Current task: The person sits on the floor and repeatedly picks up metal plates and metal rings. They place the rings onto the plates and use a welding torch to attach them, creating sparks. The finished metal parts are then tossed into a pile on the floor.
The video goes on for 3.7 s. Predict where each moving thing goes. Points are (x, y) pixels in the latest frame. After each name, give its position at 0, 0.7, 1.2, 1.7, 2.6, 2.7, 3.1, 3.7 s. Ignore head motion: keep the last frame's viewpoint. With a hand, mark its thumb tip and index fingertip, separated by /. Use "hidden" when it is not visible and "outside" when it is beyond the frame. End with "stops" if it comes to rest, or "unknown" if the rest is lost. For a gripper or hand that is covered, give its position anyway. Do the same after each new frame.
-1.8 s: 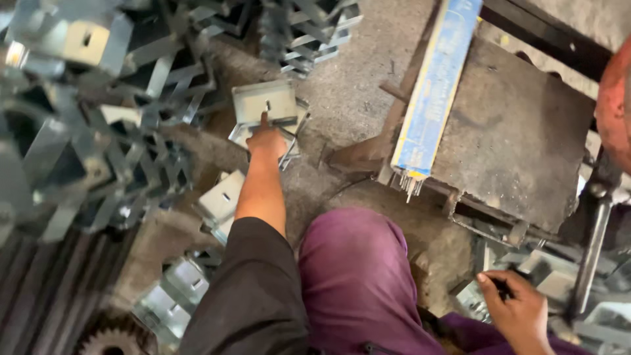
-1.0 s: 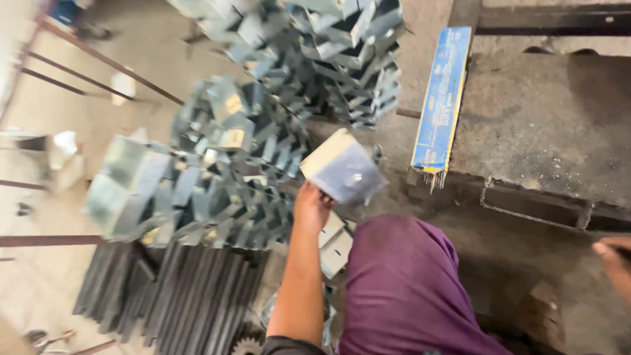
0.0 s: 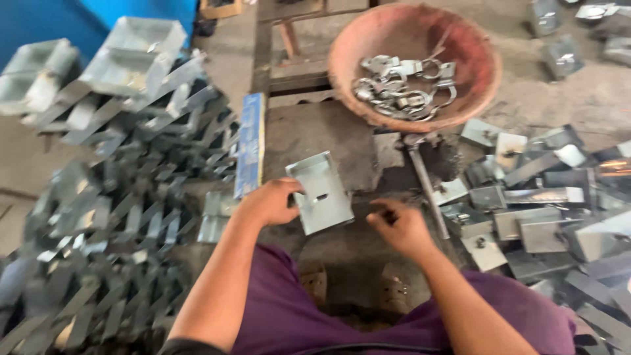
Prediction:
metal ring with hinged tab: hidden hidden (405, 111) (337, 186) (317, 170) stops
steel-handled hammer: (424, 182) (424, 182) (424, 182) (424, 182) (404, 175) (396, 176) (386, 189) (369, 212)
left hand: (297, 206)/(303, 191) (413, 109)/(407, 97) (404, 103)/(404, 98) (320, 167)/(328, 172) (313, 154)/(313, 149) (316, 153)/(316, 148) (316, 150)/(318, 144) (317, 155)/(316, 146)
right hand: (370, 219)/(373, 205) (368, 214)/(366, 201) (379, 200)/(382, 190) (412, 189)/(417, 183) (408, 215)/(412, 209) (405, 217)/(406, 215) (434, 240)/(435, 229) (377, 261)/(383, 252)

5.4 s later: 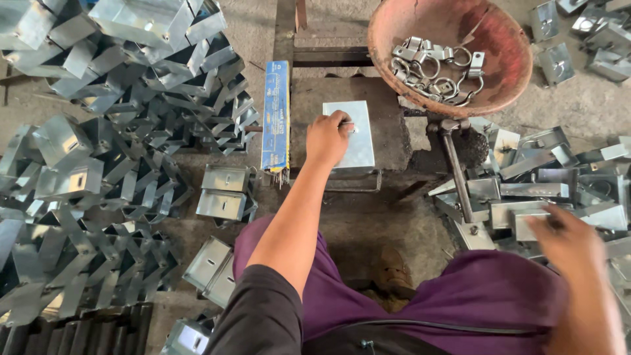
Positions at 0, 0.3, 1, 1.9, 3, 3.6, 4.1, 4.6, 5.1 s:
left hand: (352, 127)/(348, 124) (349, 123)/(344, 120) (344, 123)/(336, 115) (344, 121)/(329, 109) (339, 123)/(325, 110) (340, 124)/(321, 109) stops

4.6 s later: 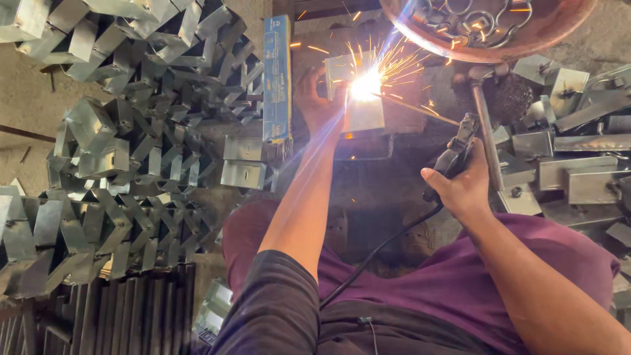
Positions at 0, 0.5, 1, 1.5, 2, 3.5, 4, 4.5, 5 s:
welding torch with electrode and cable: (455, 155) (473, 150) (490, 141) (480, 149) (483, 146) (441, 156) (438, 154) (454, 152) (450, 150)
left hand: (347, 84)/(324, 69) (348, 84)/(322, 70) (337, 102)/(313, 93) (383, 132)/(322, 115) (378, 135)/(321, 114) (380, 133)/(321, 116) (378, 134)/(320, 117) (377, 140)/(321, 120) (382, 139)/(323, 119)
right hand: (425, 171)/(451, 147) (441, 162)/(469, 140) (458, 146)/(487, 124) (450, 156)/(476, 138) (450, 155)/(477, 135) (415, 165)/(440, 148) (411, 165)/(437, 146) (424, 162)/(453, 141) (424, 161)/(451, 139)

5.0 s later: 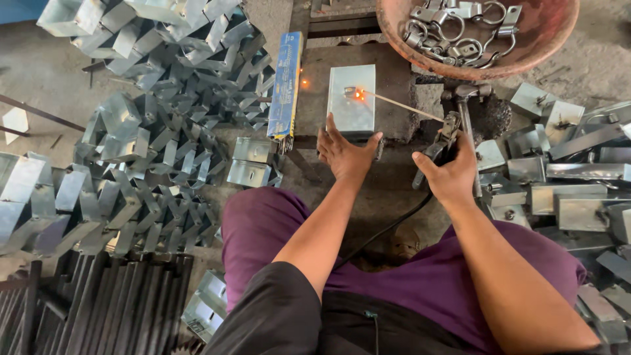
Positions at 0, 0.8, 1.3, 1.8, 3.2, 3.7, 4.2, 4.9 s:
welding torch with electrode and cable: (440, 146) (434, 146) (450, 143) (447, 154) (433, 162) (474, 140) (470, 142) (486, 154)
left hand: (380, 137)/(326, 113) (378, 132)/(327, 115) (373, 132)/(322, 110) (377, 198)/(372, 183) (386, 193)/(382, 180) (378, 153)/(330, 126) (384, 135)/(332, 114) (366, 143)/(323, 120)
right hand: (415, 154)/(441, 136) (412, 151)/(435, 135) (422, 148)/(450, 129) (419, 163)/(448, 139) (411, 170)/(434, 146) (447, 141)/(473, 126) (444, 144)/(471, 129) (467, 145)/(492, 131)

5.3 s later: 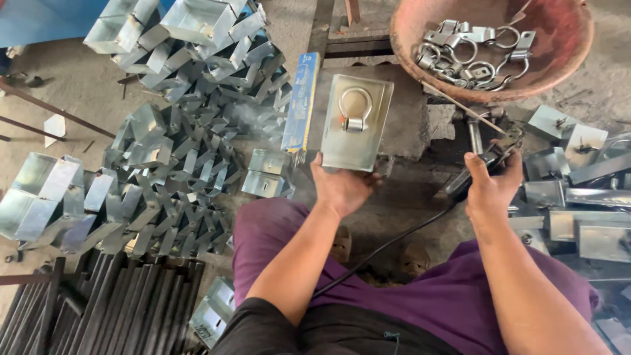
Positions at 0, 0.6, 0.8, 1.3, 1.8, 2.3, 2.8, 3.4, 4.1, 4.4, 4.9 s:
slotted galvanized metal box plate: (356, 123) (373, 115) (362, 135) stops
welding torch with electrode and cable: (483, 165) (495, 176) (476, 164) (445, 168) (446, 172) (449, 170) (447, 169) (391, 195) (344, 194) stops
left hand: (322, 152)/(362, 149) (346, 143)/(339, 120) (334, 165)/(335, 111) (327, 165)/(326, 114) (329, 162)/(329, 114) (330, 163)/(330, 113) (333, 160)/(330, 109) (391, 254)/(398, 228) unknown
right hand: (469, 157)/(492, 145) (485, 161)/(502, 157) (455, 165)/(476, 152) (421, 174)/(446, 153) (426, 178)/(445, 159) (427, 176)/(447, 156) (425, 176)/(447, 154) (379, 202)/(403, 175) (342, 208)/(347, 183) stops

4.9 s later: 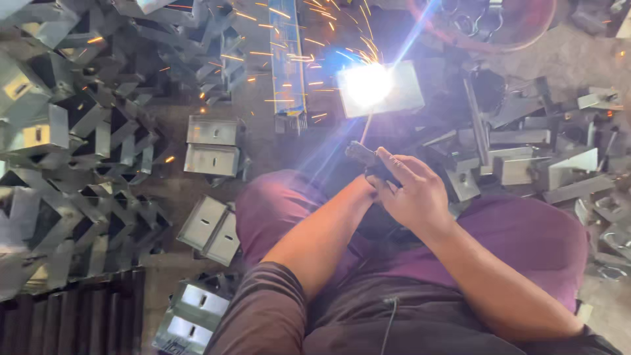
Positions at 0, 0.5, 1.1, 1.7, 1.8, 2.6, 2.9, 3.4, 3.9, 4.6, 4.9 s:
slotted galvanized metal box plate: (381, 89) (381, 89) (381, 89) (381, 89) (381, 89) (381, 89) (381, 89) (381, 89) (381, 89) (431, 92) outside
welding torch with electrode and cable: (373, 164) (372, 165) (402, 175) (399, 172) (399, 172) (400, 175) (401, 172) (465, 161) (483, 233) (495, 284) (490, 266)
right hand: (370, 179)/(379, 149) (370, 180)/(380, 149) (397, 188)/(410, 158) (393, 182)/(406, 155) (393, 182)/(406, 156) (394, 188)/(408, 159) (395, 188)/(405, 165) (461, 165)/(473, 144) unknown

